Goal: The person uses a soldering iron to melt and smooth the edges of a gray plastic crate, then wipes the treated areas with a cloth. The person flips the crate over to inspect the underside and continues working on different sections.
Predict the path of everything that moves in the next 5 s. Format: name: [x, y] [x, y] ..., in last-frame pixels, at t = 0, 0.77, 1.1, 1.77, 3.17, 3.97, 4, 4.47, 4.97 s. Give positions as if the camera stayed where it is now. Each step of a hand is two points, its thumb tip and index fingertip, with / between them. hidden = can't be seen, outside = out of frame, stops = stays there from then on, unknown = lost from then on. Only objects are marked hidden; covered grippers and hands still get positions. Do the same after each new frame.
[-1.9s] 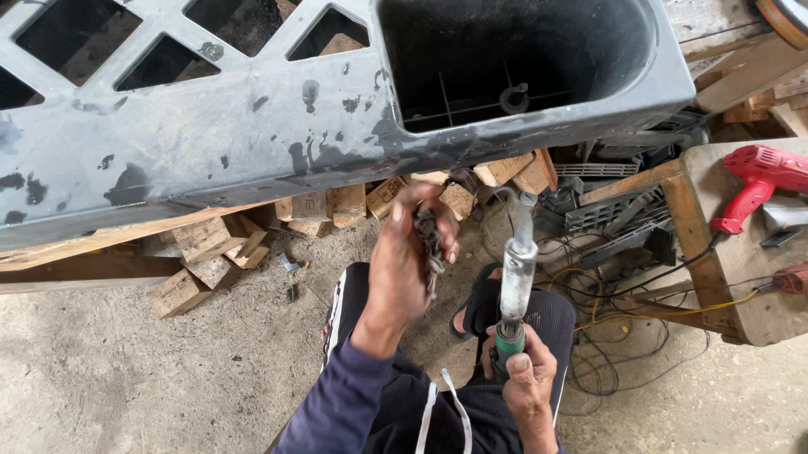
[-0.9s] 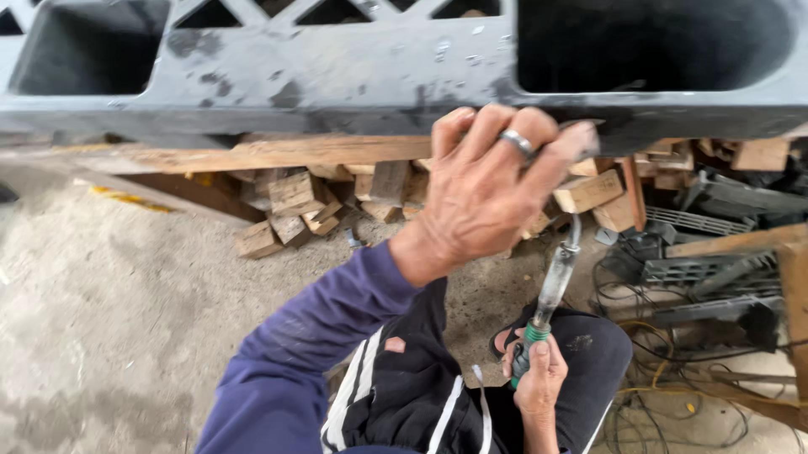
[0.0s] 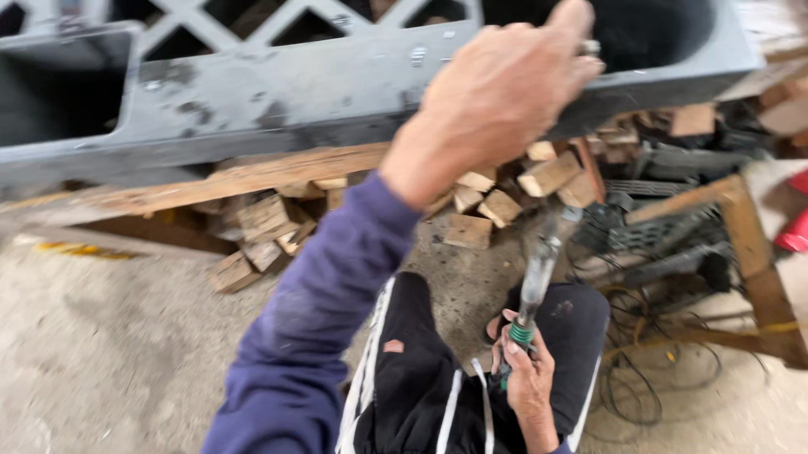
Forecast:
soldering iron with green handle: [530, 300] [507, 271] [498, 267] [508, 263] [491, 265] [492, 262] [489, 263] stops
small crumpled gray cloth: [588, 48] [521, 44] [490, 43] hidden [440, 180] [431, 176] [431, 178] [434, 181] [437, 186]
right hand: [510, 341]/[509, 317] [501, 326]/[496, 294] [496, 316]/[491, 287] [504, 308]/[494, 284] [487, 303]/[480, 283] [484, 304]/[471, 292] [485, 306]/[468, 296] [482, 306]/[470, 296] [478, 305]/[469, 294]

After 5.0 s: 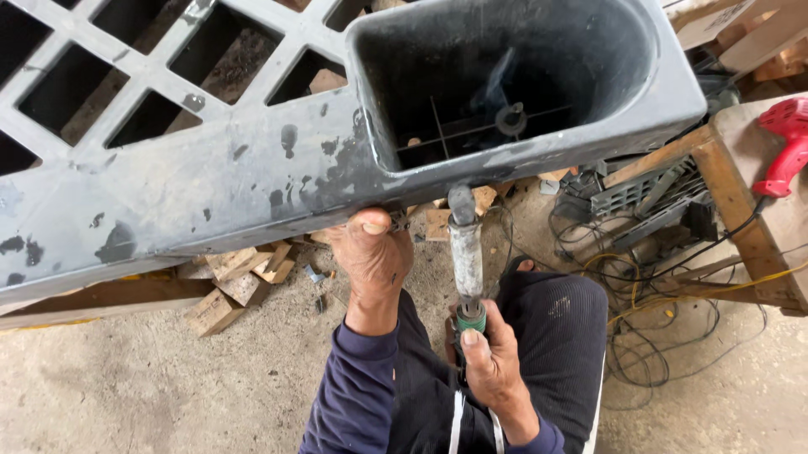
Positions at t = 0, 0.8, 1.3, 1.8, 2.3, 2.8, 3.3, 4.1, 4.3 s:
soldering iron with green handle: [470, 285] [480, 280] [485, 279] [526, 277] [549, 262] [560, 256] [563, 268] [553, 281] [510, 285]
small crumpled gray cloth: [398, 221] [388, 223] [385, 222] [444, 259] [439, 257] [439, 255] [439, 259] [424, 280] [394, 278]
left hand: [379, 218]/[348, 185] [367, 218]/[346, 189] [356, 214]/[342, 191] [406, 223]/[437, 204] [395, 220]/[442, 205] [397, 217]/[439, 204] [398, 220]/[442, 201] [398, 235]/[415, 224] [362, 243]/[366, 230]
right hand: [467, 330]/[457, 315] [473, 325]/[467, 311] [480, 326]/[479, 307] [525, 329]/[518, 305] [560, 317]/[560, 286] [578, 308]/[595, 271] [583, 319]/[603, 282] [558, 335]/[554, 308] [517, 342]/[506, 319]

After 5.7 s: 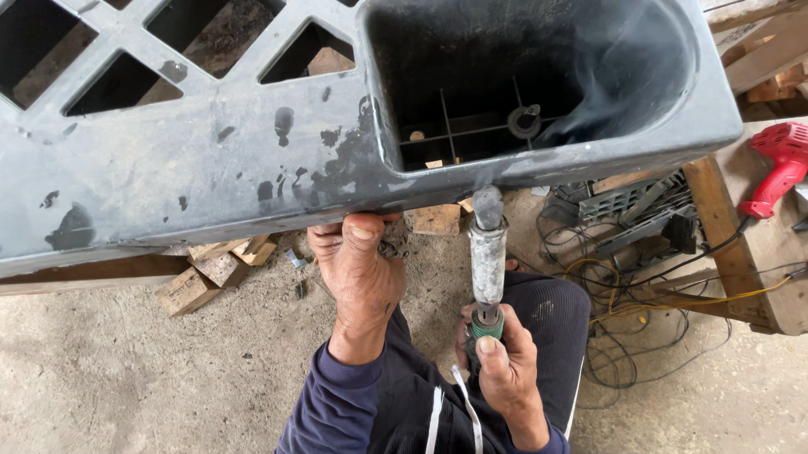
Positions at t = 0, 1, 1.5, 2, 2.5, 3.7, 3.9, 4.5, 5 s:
soldering iron with green handle: [487, 288] [482, 280] [488, 284] [475, 286] [469, 279] [522, 263] [536, 256] [539, 264] [538, 268]
small crumpled gray cloth: [388, 246] [392, 235] [393, 237] [390, 244] [394, 232] [388, 229] [386, 225] [390, 229] [414, 262]
left hand: [365, 229]/[363, 210] [364, 224]/[359, 205] [367, 226]/[367, 206] [367, 227]/[368, 207] [367, 228]/[366, 204] [358, 215]/[358, 199] [357, 210]/[356, 197] [361, 209]/[362, 197] [400, 255]/[405, 233]
right hand: [483, 337]/[468, 317] [476, 324]/[468, 304] [482, 332]/[467, 312] [473, 329]/[461, 315] [464, 323]/[456, 308] [522, 312]/[518, 297] [541, 308]/[547, 283] [551, 320]/[548, 302] [536, 322]/[528, 311]

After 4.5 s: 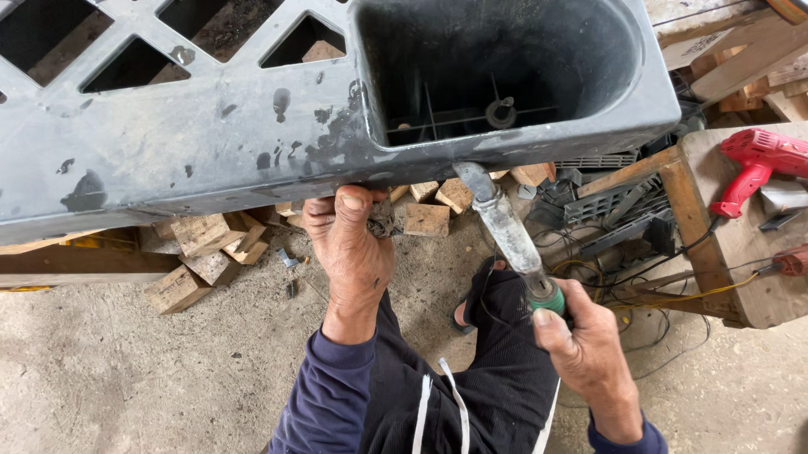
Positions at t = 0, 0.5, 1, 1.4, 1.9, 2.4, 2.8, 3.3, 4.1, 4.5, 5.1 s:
soldering iron with green handle: [525, 259] [525, 262] [521, 257] [501, 262] [470, 276] [463, 282] [468, 283] [465, 289] [486, 275] [482, 268] [474, 271]
small crumpled gray cloth: [380, 219] [405, 256] [406, 228] [410, 230] [397, 223] [388, 233] [387, 232] [389, 235] [408, 246] stops
left hand: [353, 200]/[354, 189] [391, 248]/[397, 227] [398, 244]/[398, 223] [389, 244]/[389, 208] [385, 241]/[381, 215] [378, 249]/[372, 221] [378, 251]/[372, 223] [380, 251]/[374, 224] [414, 275]/[397, 242] stops
right hand: [537, 311]/[535, 296] [523, 314]/[516, 305] [522, 306]/[521, 289] [505, 308]/[499, 294] [477, 322]/[468, 314] [464, 326]/[458, 313] [467, 327]/[459, 317] [465, 333]/[458, 320] [475, 318]/[470, 301] stops

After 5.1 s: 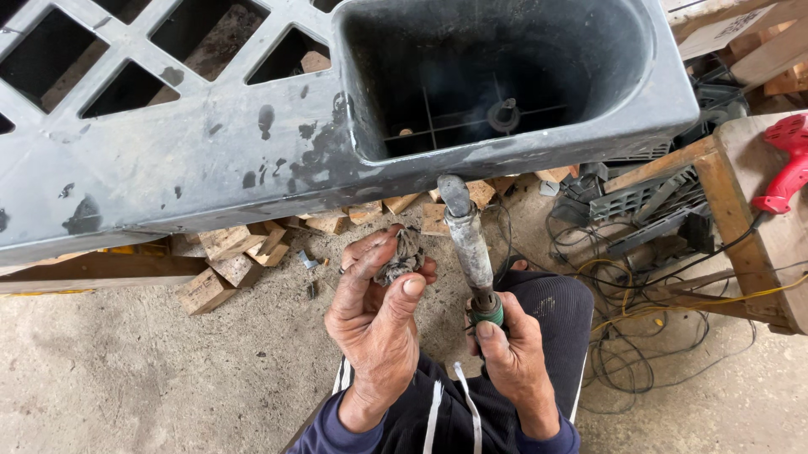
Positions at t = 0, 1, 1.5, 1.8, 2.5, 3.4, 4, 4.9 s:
soldering iron with green handle: [478, 275] [485, 270] [476, 274] [462, 282] [512, 295] [526, 315] [505, 294] [477, 266]
small crumpled gray cloth: [403, 255] [399, 258] [393, 255] [385, 263] [451, 170] [379, 211] [221, 117] [389, 226]
left hand: [412, 284]/[392, 251] [414, 287]/[391, 256] [405, 288]/[380, 254] [377, 292]/[369, 252] [459, 208]/[457, 191] [415, 204]/[411, 207] [261, 131]/[238, 121] [357, 214]/[386, 197]
right hand: [480, 321]/[472, 310] [479, 316]/[478, 295] [477, 326]/[464, 311] [464, 323]/[456, 309] [496, 344]/[481, 319] [504, 361]/[484, 333] [496, 349]/[481, 323] [470, 313]/[467, 290]

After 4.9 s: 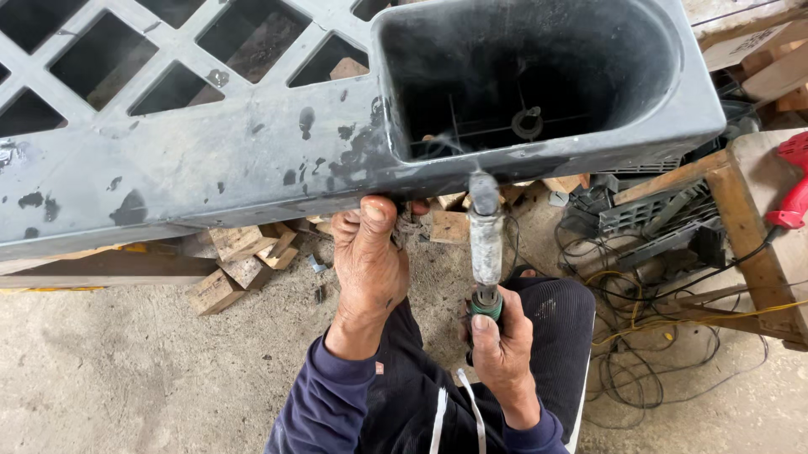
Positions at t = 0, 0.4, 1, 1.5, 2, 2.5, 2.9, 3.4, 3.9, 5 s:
soldering iron with green handle: [486, 270] [482, 272] [489, 270] [505, 276] [481, 277] [514, 303] [513, 302] [514, 305] [517, 308] [523, 246]
small crumpled gray cloth: [407, 224] [404, 224] [405, 221] [402, 223] [403, 233] [404, 263] [459, 243] [456, 196] [385, 263] [416, 217]
left hand: [377, 212]/[403, 197] [375, 213]/[399, 196] [375, 214]/[403, 200] [369, 216]/[396, 200] [374, 222]/[395, 204] [369, 240]/[401, 230] [464, 257]/[450, 219] [450, 189]/[455, 165] [409, 250]/[404, 241] [383, 198]/[414, 199]
right hand: [479, 315]/[476, 293] [479, 318]/[474, 297] [482, 317]/[477, 296] [492, 323]/[486, 302] [477, 320]/[472, 298] [498, 344]/[485, 325] [500, 347]/[487, 332] [502, 346]/[492, 335] [504, 361]/[493, 342] [523, 303]/[522, 272]

